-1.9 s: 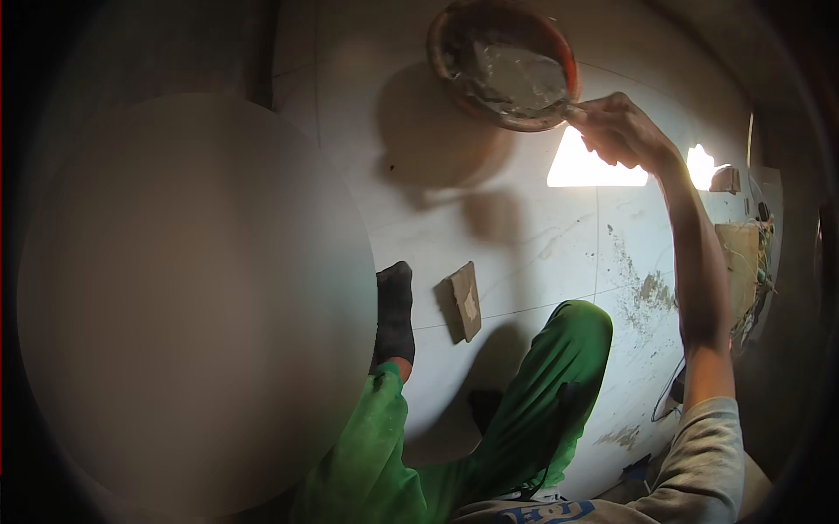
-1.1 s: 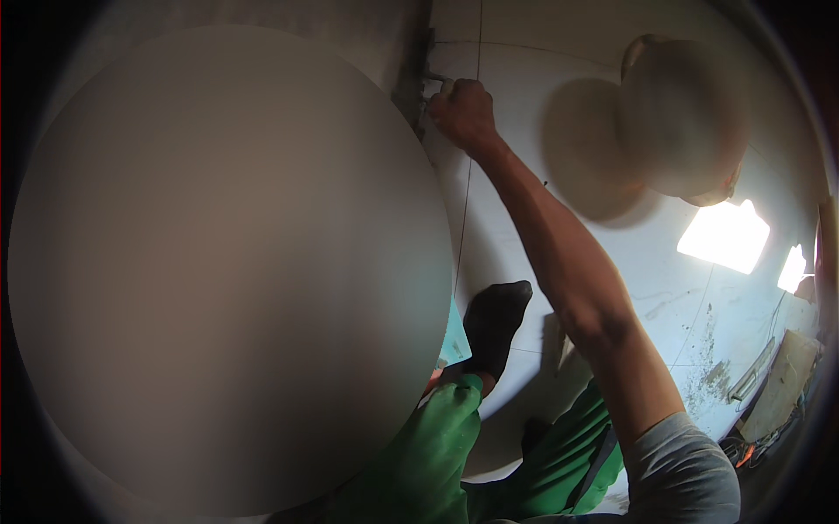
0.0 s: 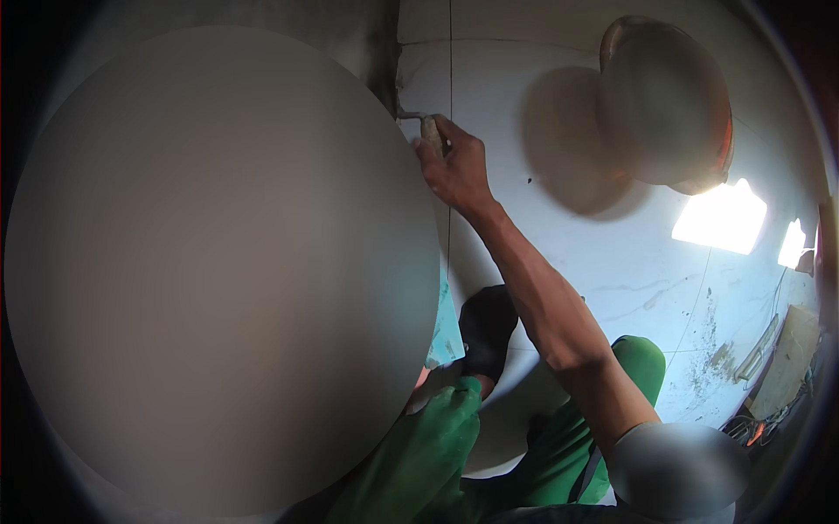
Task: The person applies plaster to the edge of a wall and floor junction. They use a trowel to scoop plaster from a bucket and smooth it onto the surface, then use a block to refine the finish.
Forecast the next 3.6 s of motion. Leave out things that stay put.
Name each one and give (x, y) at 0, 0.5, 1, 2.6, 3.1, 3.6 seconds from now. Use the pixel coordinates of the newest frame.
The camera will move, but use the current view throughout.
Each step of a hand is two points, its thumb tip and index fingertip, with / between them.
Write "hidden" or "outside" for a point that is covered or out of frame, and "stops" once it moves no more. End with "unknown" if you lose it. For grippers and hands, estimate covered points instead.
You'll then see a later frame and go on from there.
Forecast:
pointed metal trowel with wooden handle: (401, 109) (404, 89) (396, 141) (402, 67) (397, 99) hidden
right hand: (422, 142)/(427, 129) (422, 117)/(427, 100) (400, 169)/(410, 147) (419, 91)/(422, 81) (408, 132)/(413, 120) (402, 204)/(404, 178)

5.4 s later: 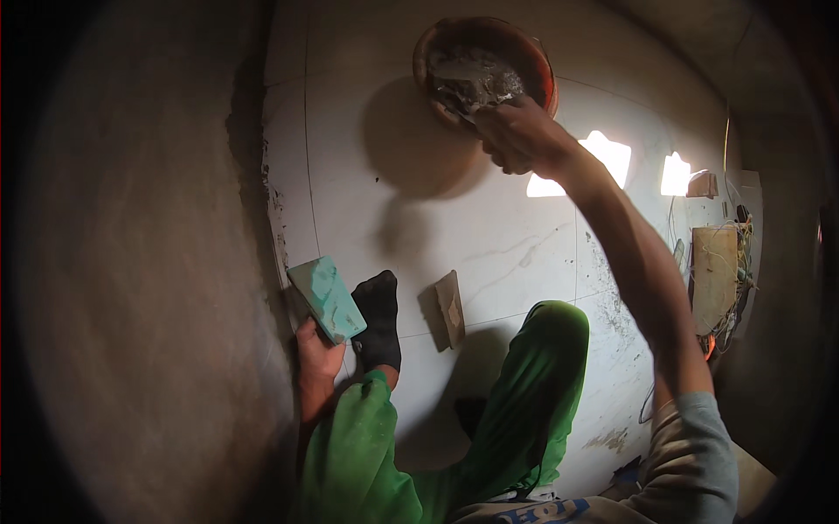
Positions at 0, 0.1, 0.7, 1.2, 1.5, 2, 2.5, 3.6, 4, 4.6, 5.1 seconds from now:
pointed metal trowel with wooden handle: (467, 97) (461, 93) (528, 107) (303, 100) (277, 87) (276, 84) (268, 86) (264, 88) (276, 75) (527, 90) (484, 113)
turquoise plastic float: hidden (330, 299) (341, 309) (359, 324) (344, 305) (344, 311) (332, 305) (339, 299) (341, 302) (330, 289) (321, 303)
right hand: (475, 124)/(489, 142) (466, 117)/(481, 142) (505, 130)/(495, 147) (312, 126)/(324, 131) (282, 110)/(298, 108) (289, 104)/(296, 103) (273, 95)/(282, 87) (266, 113)/(273, 101) (275, 95)/(283, 79) (547, 110)/(561, 116) (496, 255)/(495, 251)

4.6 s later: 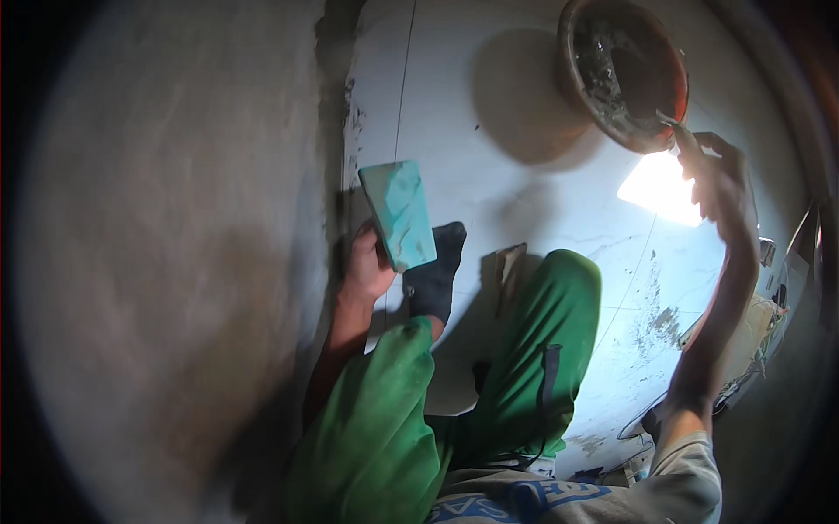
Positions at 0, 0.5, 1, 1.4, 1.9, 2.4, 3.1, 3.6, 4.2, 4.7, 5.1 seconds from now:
pointed metal trowel with wooden handle: (650, 102) (598, 103) stops
turquoise plastic float: (399, 214) (385, 225) (386, 207) (386, 212) (390, 219) (393, 224) (383, 228) (395, 256) (358, 267) (357, 263) (368, 261)
grey-brown wooden float: (510, 275) (510, 275) (510, 275) (506, 213) (381, 70) outside outside outside outside (293, 32) (290, 71)
left hand: (368, 227)/(387, 213) (372, 239)/(383, 219) (370, 223)/(387, 204) (374, 224)/(386, 205) (374, 228)/(384, 215) (381, 230)/(389, 212) (373, 230)/(383, 217) (363, 244)/(374, 229) (347, 280)/(357, 260) (346, 273)/(356, 256) (354, 275)/(361, 255)
right hand: (663, 133)/(669, 136) (563, 233)/(563, 228) (493, 261)/(479, 255) (523, 242)/(525, 225) (386, 83)/(384, 66) outside outside outside (311, 3)/outside (310, 43)/(314, 27) (308, 82)/(304, 63)

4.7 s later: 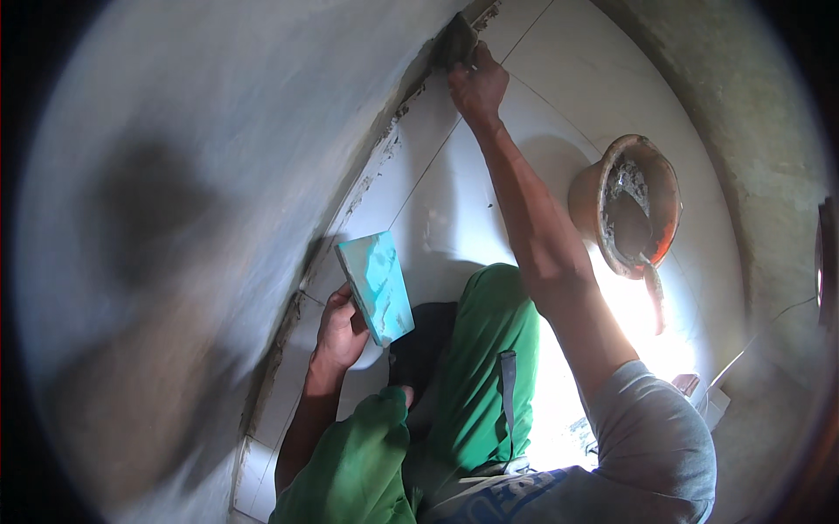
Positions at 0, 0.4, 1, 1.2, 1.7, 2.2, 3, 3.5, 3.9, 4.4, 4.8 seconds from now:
turquoise plastic float: (375, 287) (385, 290) (355, 293) (356, 291) (360, 285) (402, 242) (405, 229) (397, 240) (381, 225) (415, 235) (376, 262)
grey-brown wooden float: (455, 43) (433, 71) (400, 148) (437, 88) (404, 184) (504, 232) (444, 204) (476, 157) (483, 256) (465, 252) (442, 124)
left hand: (361, 292)/(375, 279) (365, 298)/(377, 281) (343, 303)/(353, 287) (340, 306)/(350, 289) (343, 292)/(358, 278) (386, 249)/(400, 225) (402, 245)/(407, 206) (373, 261)/(408, 217) (361, 260)/(369, 201) (386, 245)/(396, 211) (352, 270)/(356, 246)
right hand: (455, 62)/(466, 53) (432, 93)/(442, 75) (411, 164)/(420, 137) (431, 111)/(447, 89) (390, 212)/(411, 183) (533, 229)/(503, 221) (465, 178)/(443, 183) (501, 149)/(477, 148) (500, 270)/(471, 242) (495, 265)/(454, 240) (454, 125)/(431, 119)

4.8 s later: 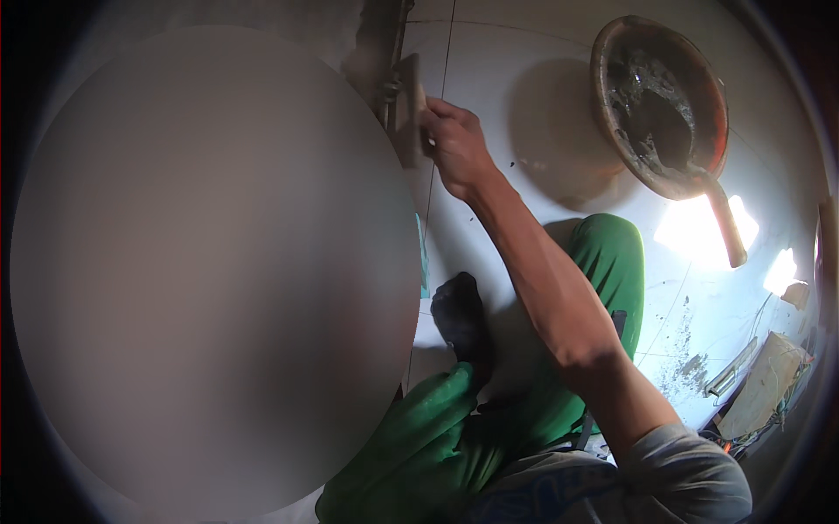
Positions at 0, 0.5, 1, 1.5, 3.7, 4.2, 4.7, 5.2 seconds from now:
turquoise plastic float: (421, 255) hidden hidden hidden (425, 272) (415, 276) (419, 279) (418, 286)
grey-brown wooden float: (410, 110) (384, 109) (377, 100) (371, 138) outside (426, 22) (412, 99) (408, 211)
left hand: (400, 270)/(398, 247) (393, 282)/(393, 263) (392, 285)/(396, 272) (388, 285)/(394, 278) (413, 277)/(420, 264) (406, 287)/(409, 267) (407, 285)/(412, 270) (404, 290)/(410, 276)
right hand: (417, 107)/(401, 110) (393, 119)/(387, 113) (387, 93)/(383, 83) (379, 143)/(378, 126) outside (430, 17)/(432, 22) (415, 92)/(414, 96) (417, 202)/(414, 199)

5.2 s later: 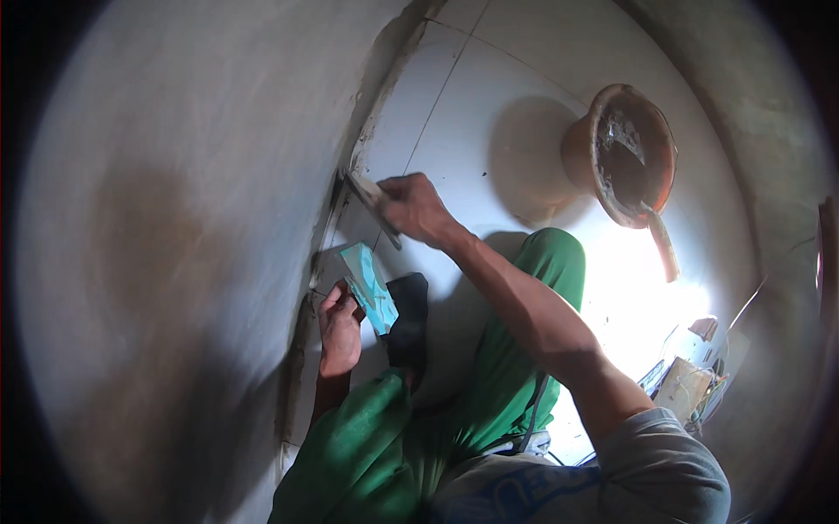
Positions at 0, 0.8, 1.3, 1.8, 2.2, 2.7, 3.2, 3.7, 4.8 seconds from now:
turquoise plastic float: (370, 288) (366, 203) (402, 181) (396, 276) (357, 267) (362, 264) (357, 271) (369, 227) (396, 218)
grey-brown wooden float: (374, 206) (429, 230) (461, 235) (405, 131) (360, 144) (399, 111) (375, 221) (414, 243) (483, 209)
left hand: (355, 291)/(361, 277) (334, 218)/(370, 195) (386, 215)/(391, 174) (369, 266)/(373, 245) (350, 278)/(349, 252) (353, 274)/(353, 254) (347, 277)/(347, 261) (351, 236)/(378, 221) (384, 231)/(390, 200)
right hand: (388, 197)/(381, 194) (464, 258)/(452, 224) (478, 237)/(457, 221) (420, 129)/(404, 121) (370, 142)/(368, 140) (404, 106)/(402, 103) (386, 217)/(377, 208) (459, 267)/(432, 228) (496, 193)/(483, 202)

